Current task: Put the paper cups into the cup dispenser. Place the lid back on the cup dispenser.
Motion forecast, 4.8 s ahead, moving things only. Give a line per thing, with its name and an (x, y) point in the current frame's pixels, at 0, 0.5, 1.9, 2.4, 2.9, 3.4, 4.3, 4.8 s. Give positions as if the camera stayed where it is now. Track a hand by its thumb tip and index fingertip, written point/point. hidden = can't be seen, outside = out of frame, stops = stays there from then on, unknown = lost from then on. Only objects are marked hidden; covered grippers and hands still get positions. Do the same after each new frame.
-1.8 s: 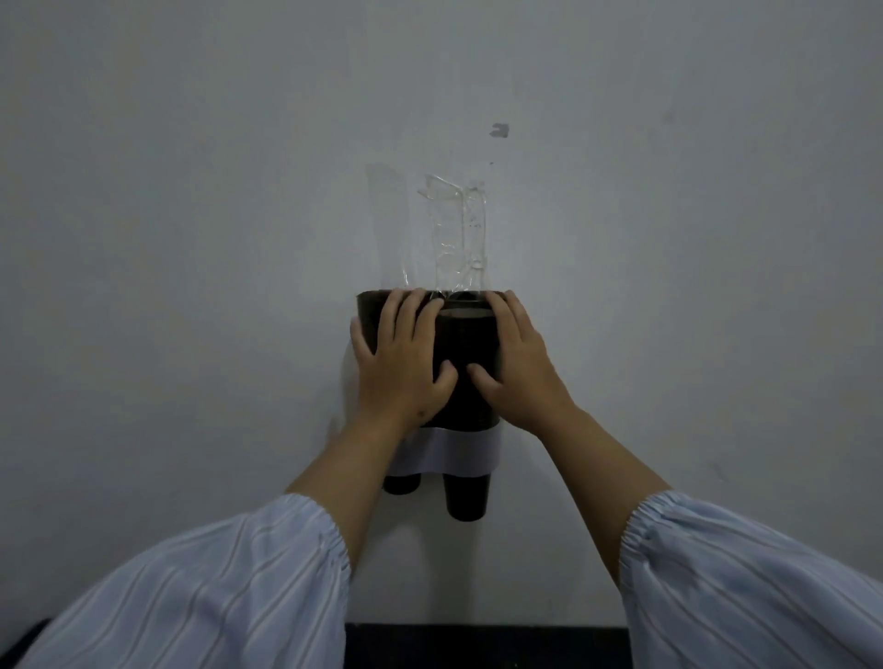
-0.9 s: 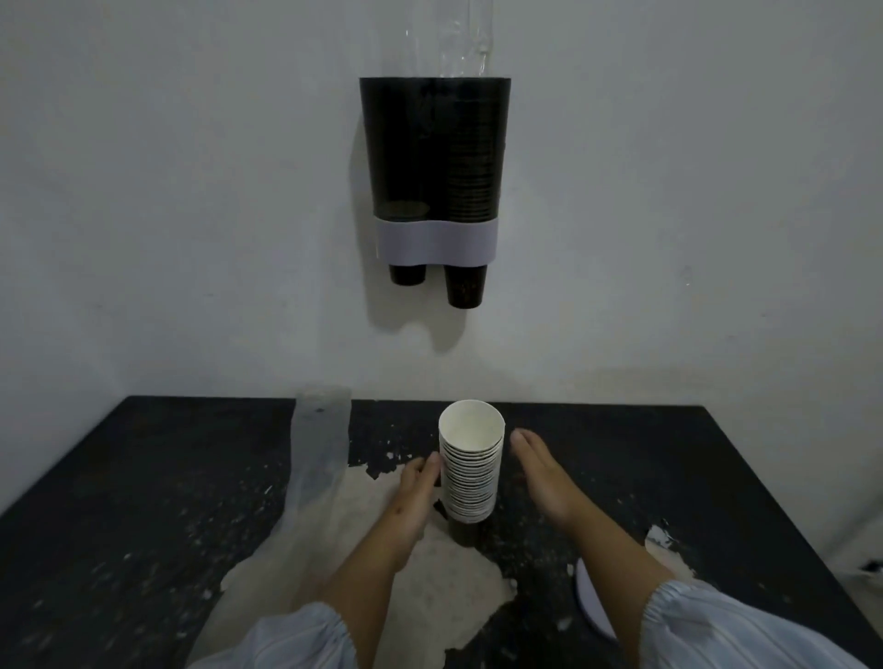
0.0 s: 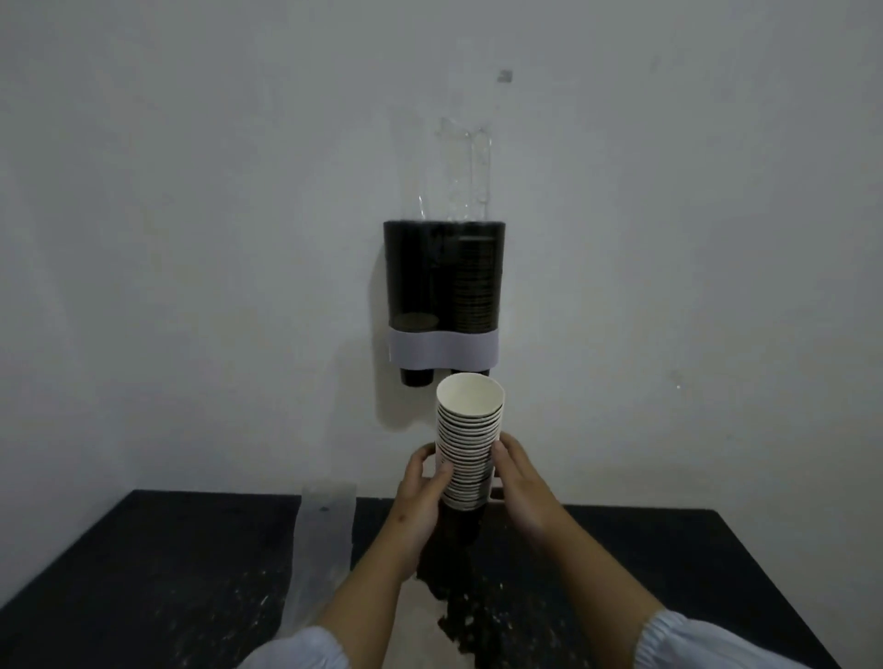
stack of paper cups: (468, 454) (432, 254) (414, 204) (413, 227) hidden hidden hidden hidden
left hand: (449, 454)/(442, 439) (424, 278)/(408, 232) (398, 214)/(393, 201) (399, 214)/(407, 220) (408, 237)/(400, 235) (423, 324)/(400, 284) outside outside/(596, 665)
right hand: (493, 436)/(484, 426) (451, 243)/(453, 220) (431, 209)/(441, 206) (423, 224)/(423, 230) (410, 246)/(417, 226) (485, 294)/(487, 260) outside outside

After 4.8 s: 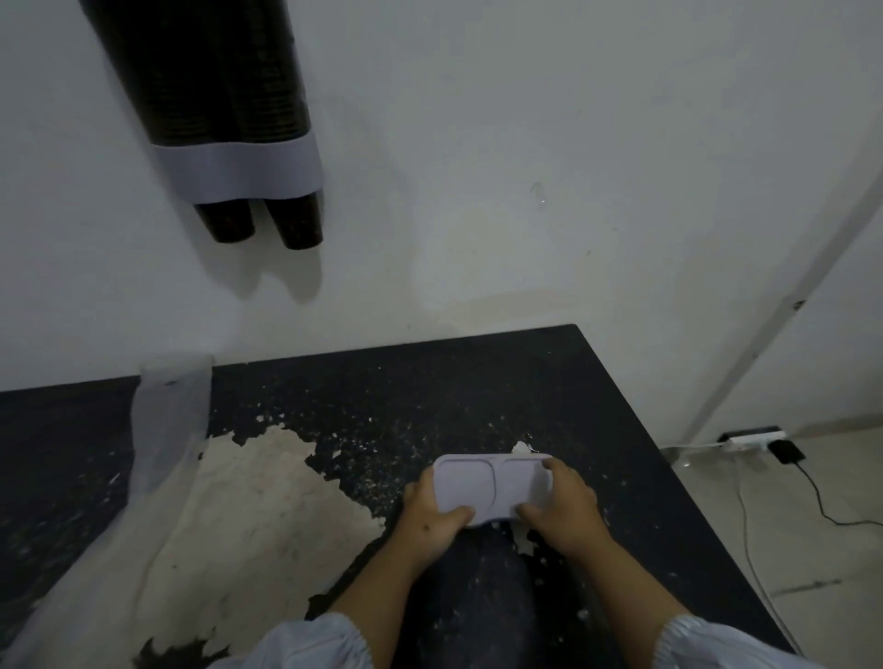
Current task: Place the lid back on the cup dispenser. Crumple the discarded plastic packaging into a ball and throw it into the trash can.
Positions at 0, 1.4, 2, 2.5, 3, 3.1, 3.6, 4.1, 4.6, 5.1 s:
lavender dispenser lid: (493, 487) outside outside outside outside stops
translucent plastic packaging sleeve: (138, 517) (138, 517) (138, 517) (138, 517) (138, 517) (138, 517) (138, 517) (138, 517) (159, 464) (140, 435)
left hand: (470, 505)/(443, 466) outside outside outside outside outside (143, 317)/(110, 299) (142, 454)/(109, 454) (158, 420)/(151, 427) (159, 385)/(167, 364)
right hand: (514, 506)/(539, 460) outside outside outside outside outside (238, 214)/(271, 156) (184, 420)/(214, 385) (170, 433)/(176, 422) (173, 355)/(206, 320)

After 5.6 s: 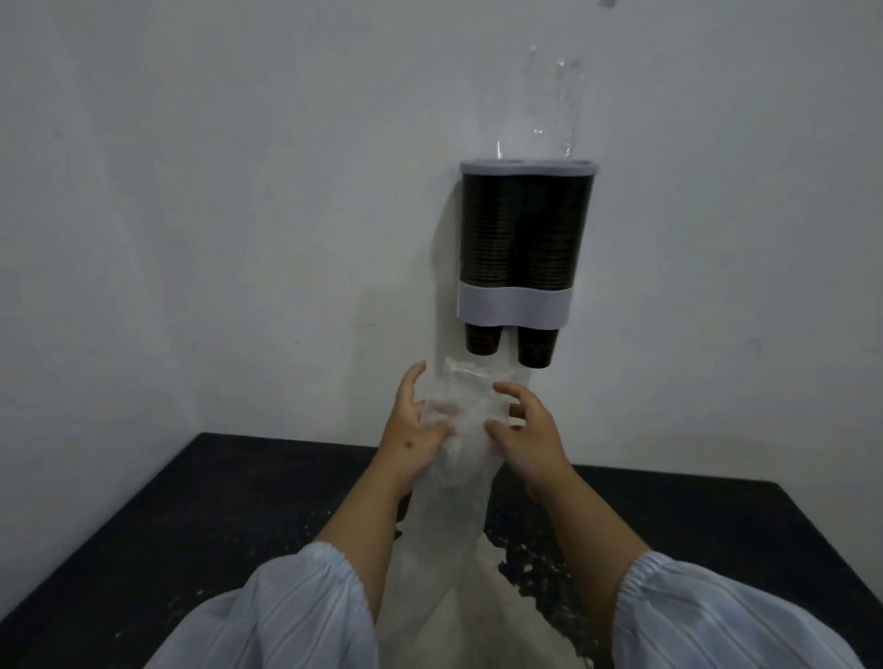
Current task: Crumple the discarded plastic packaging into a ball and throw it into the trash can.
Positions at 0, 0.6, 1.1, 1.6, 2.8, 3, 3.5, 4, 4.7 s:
translucent plastic packaging sleeve: (447, 508) (581, 577) (693, 640) (743, 639) (791, 558) (776, 538) (784, 583) (775, 562) (765, 593)
left hand: (453, 419)/(427, 360) (575, 427)/(570, 408) (701, 436)/(664, 437) (761, 469)/(732, 491) (698, 465)/(749, 457) (717, 481)/(782, 496) (726, 495)/(756, 516) (734, 495)/(769, 521) (730, 518)/(752, 520)
right hand: (486, 415)/(489, 382) (622, 447)/(638, 407) (722, 456)/(749, 495) (804, 461)/(784, 450) (782, 524)/(778, 461) (746, 539)/(745, 467) (773, 559)/(744, 523) (741, 548)/(734, 488) (760, 542)/(759, 513)

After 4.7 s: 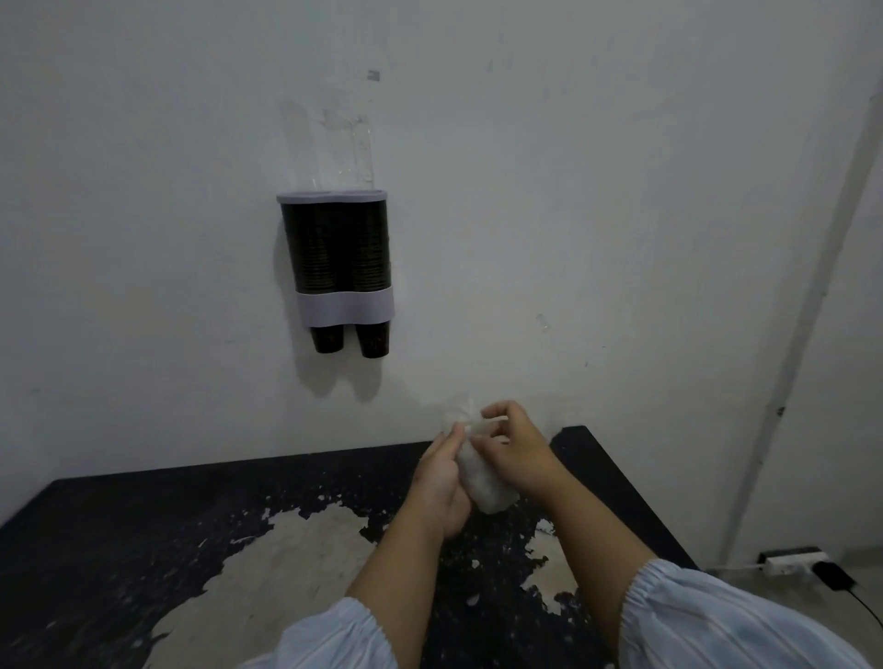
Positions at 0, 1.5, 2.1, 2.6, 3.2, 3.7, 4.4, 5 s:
translucent plastic packaging sleeve: (480, 466) (459, 472) (446, 452) (398, 446) (353, 492) (330, 511) (345, 547) (521, 592)
left hand: (462, 423)/(487, 426) (438, 437)/(445, 424) (423, 440)/(436, 419) (395, 443)/(405, 429) (342, 452)/(362, 459) (310, 457)/(328, 476) (322, 476)/(319, 486) (486, 525)/(488, 520)
right hand: (475, 433)/(479, 417) (457, 437)/(446, 426) (441, 453)/(443, 430) (399, 443)/(398, 439) (354, 480)/(363, 481) (320, 493)/(339, 505) (328, 541)/(339, 563) (539, 582)/(533, 549)

